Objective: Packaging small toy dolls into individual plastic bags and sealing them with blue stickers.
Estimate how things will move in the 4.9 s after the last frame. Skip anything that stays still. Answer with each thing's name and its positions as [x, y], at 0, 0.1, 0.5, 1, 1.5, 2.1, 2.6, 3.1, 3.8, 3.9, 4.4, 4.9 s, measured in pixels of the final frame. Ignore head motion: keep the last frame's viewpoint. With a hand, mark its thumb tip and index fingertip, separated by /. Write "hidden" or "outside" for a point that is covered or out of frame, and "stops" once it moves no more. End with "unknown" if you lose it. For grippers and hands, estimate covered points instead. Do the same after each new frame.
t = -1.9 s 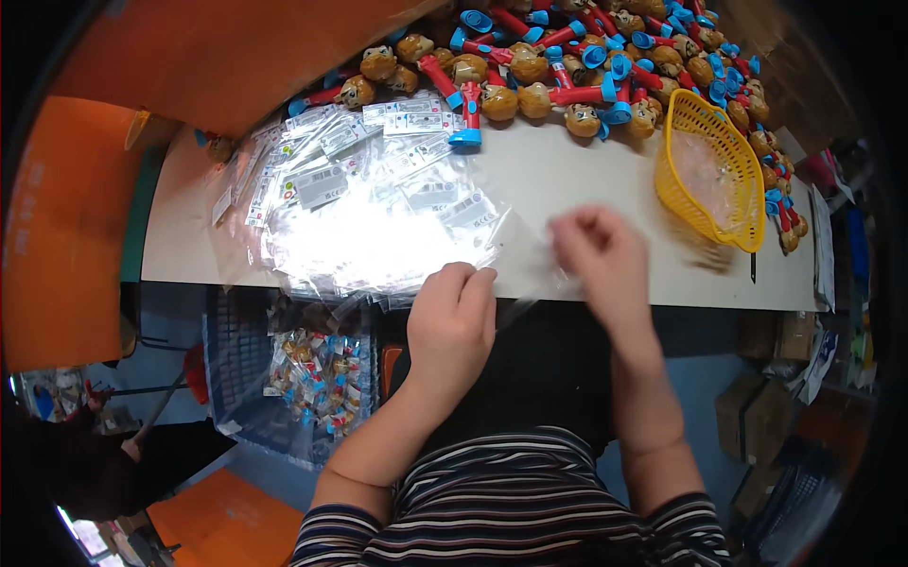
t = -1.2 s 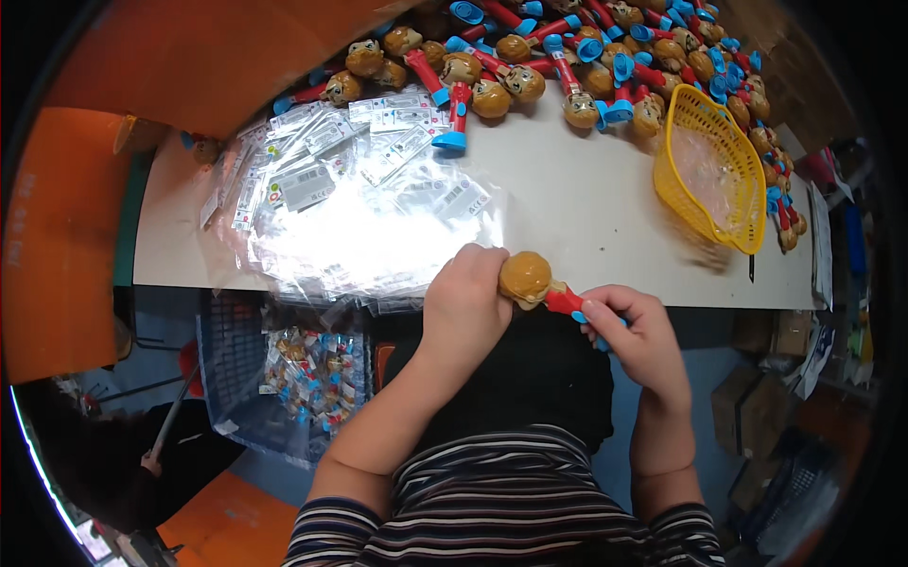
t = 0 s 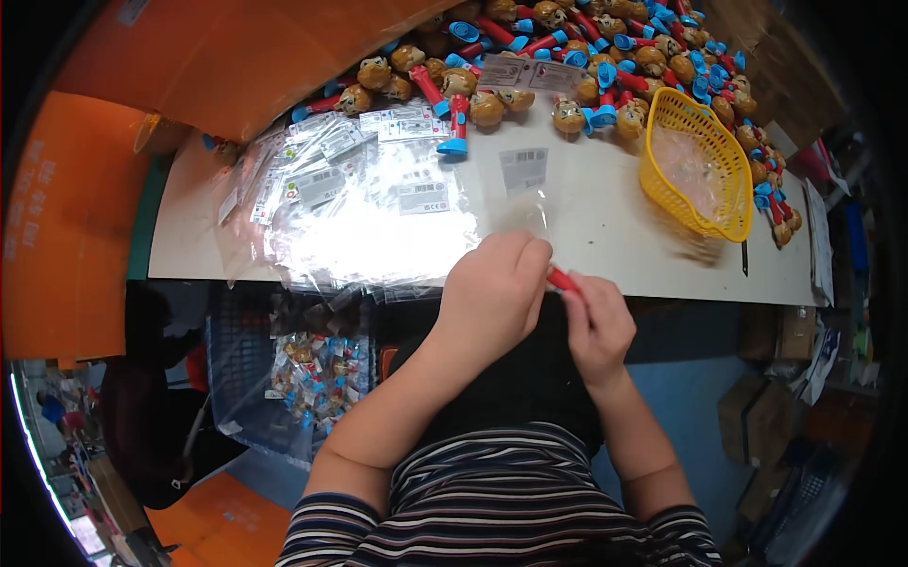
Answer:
red toy doll with brown head and blue base: [555, 276] [571, 255] [534, 279] [521, 260] [517, 237] [512, 227] [511, 223] [491, 204] [482, 210] [481, 213] [479, 206] [478, 204]
clear plastic bag with barcode label: [524, 170] [484, 191] [457, 220] [481, 222] [498, 207] [493, 197] [493, 195] [479, 186] [474, 189] stops
left hand: [535, 266]/[539, 255] [533, 266]/[534, 254] [526, 273]/[528, 263] [531, 299]/[535, 284] [544, 283]/[545, 272] [543, 270]/[533, 254] [543, 275]/[528, 242] [518, 256]/[523, 234] [511, 265]/[511, 248] [509, 266]/[505, 243] stops
right hand: [569, 290]/[578, 272] [586, 281]/[588, 267] [557, 308]/[561, 278] [550, 317]/[569, 303] [557, 295]/[573, 257] [564, 276]/[567, 260] [561, 277]/[561, 246] [556, 272]/[560, 250] [534, 274]/[542, 261] [534, 273]/[541, 260] [535, 263]/[543, 261] [541, 261]/[547, 261]

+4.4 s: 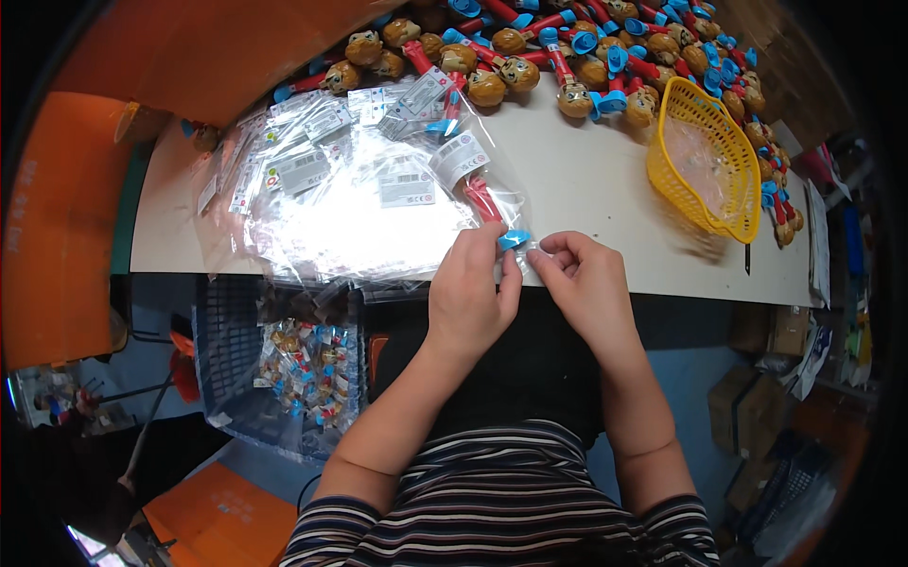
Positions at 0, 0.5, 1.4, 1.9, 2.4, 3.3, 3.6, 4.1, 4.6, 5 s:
red toy doll with brown head and blue base: [478, 193] [477, 191] [474, 191] [485, 200] [499, 215] [504, 201] [507, 227] [520, 206] [503, 210] [512, 205]
clear plastic bag with barcode label: [467, 170] [466, 170] [463, 172] [484, 183] [496, 196] [492, 187] [492, 213] [511, 192] [501, 200] [508, 200]
left hand: [506, 256]/[502, 227] [505, 254]/[501, 229] [499, 253]/[488, 226] [492, 264]/[497, 247] [520, 288]/[526, 271] [504, 291]/[501, 267] [471, 169]/[415, 160] [450, 181]/[481, 156] [461, 190]/[503, 177] [487, 227]/[502, 239]
right hand: [536, 255]/[544, 252] [542, 252]/[548, 252] [532, 244]/[536, 248] [572, 255]/[580, 250] [539, 284]/[556, 275] [521, 268]/[539, 236] [538, 274]/[551, 257] [538, 275]/[554, 255] [516, 280]/[544, 264] [521, 269]/[541, 249]

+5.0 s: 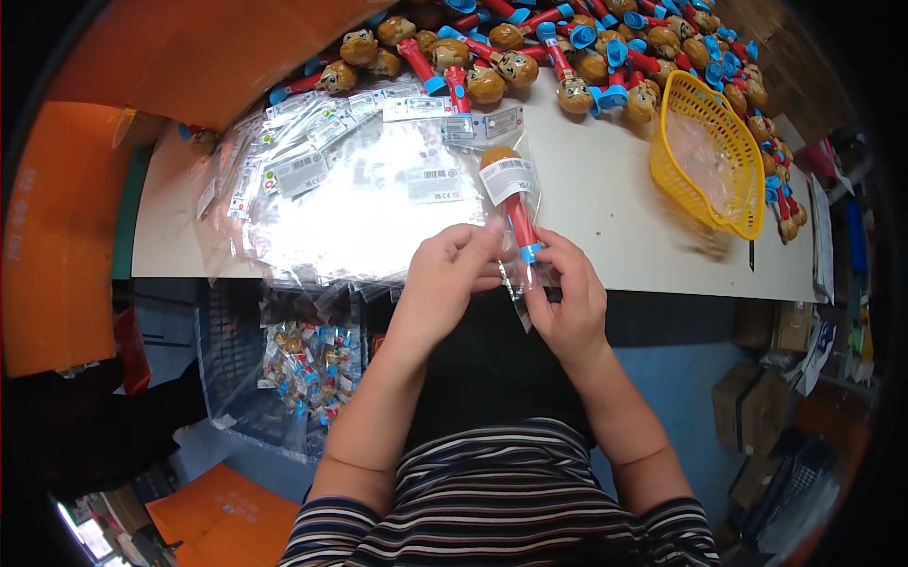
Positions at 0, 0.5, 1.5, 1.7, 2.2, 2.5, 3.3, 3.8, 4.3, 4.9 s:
red toy doll with brown head and blue base: [514, 204] [511, 205] [510, 203] [505, 202] [508, 176] [508, 176] [512, 200] [515, 214] stops
clear plastic bag with barcode label: [509, 198] [505, 208] [510, 201] [508, 199] [501, 171] [499, 161] [514, 199] stops
thin clear adhesive backing strip: hidden hidden [546, 315] [487, 303] [745, 158] hidden hidden hidden hidden hidden
left hand: [488, 227]/[503, 239] [471, 254]/[467, 257] [540, 321]/[540, 310] [460, 310]/[451, 311] [742, 151]/[735, 158] [677, 135]/[682, 135] [486, 294]/[493, 280] [480, 290]/[475, 284] [492, 281]/[482, 268] [496, 270]/[492, 265]
right hand: [523, 269]/[543, 249] [554, 274]/[569, 238] [562, 283]/[572, 272] [566, 276]/[574, 270] [561, 280]/[565, 272] [558, 284]/[561, 276] [564, 293]/[567, 283] [572, 290]/[582, 290] [563, 282]/[572, 279] [566, 270]/[569, 272]

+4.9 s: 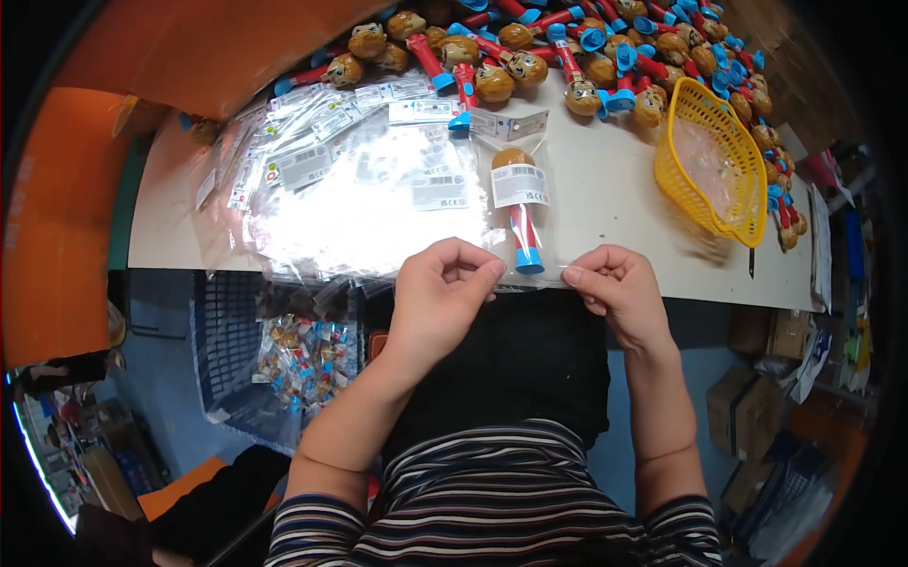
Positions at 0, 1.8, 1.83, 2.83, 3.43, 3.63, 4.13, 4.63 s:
red toy doll with brown head and blue base: [464, 84] [464, 84] [464, 84] [532, 109] [563, 262] [552, 267] [566, 241] [545, 262]
clear plastic bag with barcode label: [443, 198] [447, 193] [447, 192] [466, 186] [478, 171] [515, 156] [515, 154] [474, 192]
left hand: [499, 270]/[494, 265] [476, 295]/[478, 278] [472, 292]/[474, 277] [492, 247]/[494, 233] [516, 227]/[519, 214] [528, 227]/[531, 214] [545, 240]/[554, 223] [532, 248]/[540, 229]
right hand: [569, 272]/[571, 274] [512, 274]/[537, 286] [514, 272]/[539, 282] [552, 139]/[567, 129] [581, 292]/[585, 265] [567, 291]/[565, 269] [569, 275]/[580, 248] [564, 302]/[584, 252]

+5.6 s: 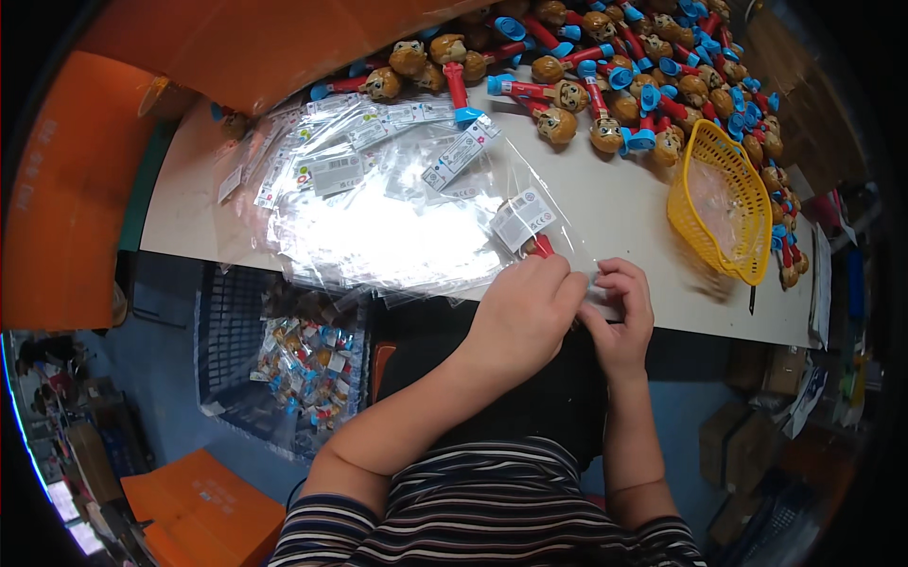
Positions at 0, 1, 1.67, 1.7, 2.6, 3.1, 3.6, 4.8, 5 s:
red toy doll with brown head and blue base: [542, 248] [538, 223] [547, 210] [546, 210] [540, 218] [540, 218] hidden [551, 218] [561, 223]
clear plastic bag with barcode label: [521, 220] [534, 213] [550, 213] [549, 213] [550, 213] [547, 213] [541, 174] [559, 215] [570, 216]
left hand: [569, 305]/[579, 285] [546, 310]/[560, 292] [554, 213]/[489, 161] [554, 216]/[491, 163] [581, 319]/[583, 304] [564, 335]/[565, 326] [692, 182]/[680, 181] [525, 321]/[537, 280] [537, 306]/[536, 250]
right hand: [571, 307]/[597, 277] [558, 280]/[570, 244] [552, 278]/[581, 238] [549, 278]/[581, 236] [594, 297]/[574, 299] [590, 298]/[571, 301] [588, 293]/[570, 298] [591, 303]/[590, 290] [616, 304]/[617, 292]

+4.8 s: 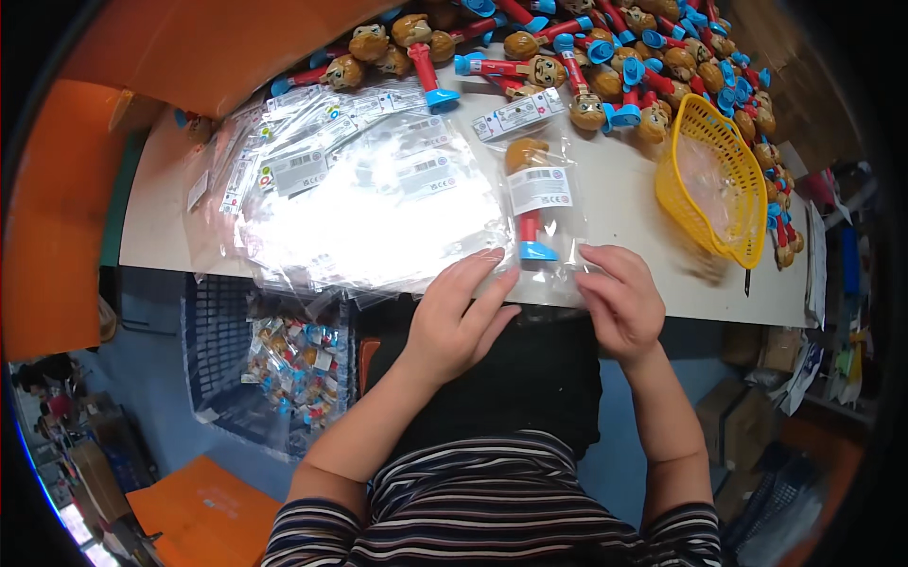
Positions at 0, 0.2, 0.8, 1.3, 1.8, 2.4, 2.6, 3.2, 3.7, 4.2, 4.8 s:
red toy doll with brown head and blue base: [532, 201] [543, 206] [565, 204] [571, 212] [574, 224] [557, 227] [559, 225] [543, 222] [539, 226] [524, 238] [526, 242]
clear plastic bag with barcode label: [539, 198] [551, 199] [573, 198] [576, 210] [569, 214] [554, 213] [556, 217] [538, 219] [539, 225] [526, 242] [526, 246]
left hand: [509, 313]/[518, 271] [519, 298]/[515, 239] [563, 171]/[485, 94] [565, 183]/[485, 117] [563, 193]/[473, 129] [568, 197]/[557, 177] [564, 214]/[564, 201] [549, 263]/[548, 273] [536, 291]/[515, 268] [495, 306]/[484, 288] [480, 182]/[445, 164]
right hand: [578, 292]/[576, 279] [605, 292]/[606, 280] [583, 284]/[602, 265] [590, 281]/[624, 260] [590, 279]/[612, 260] [575, 296]/[595, 278] [576, 295]/[595, 275] [561, 292]/[578, 268] [619, 308]/[618, 287] [582, 324]/[570, 308] [582, 323]/[574, 309]

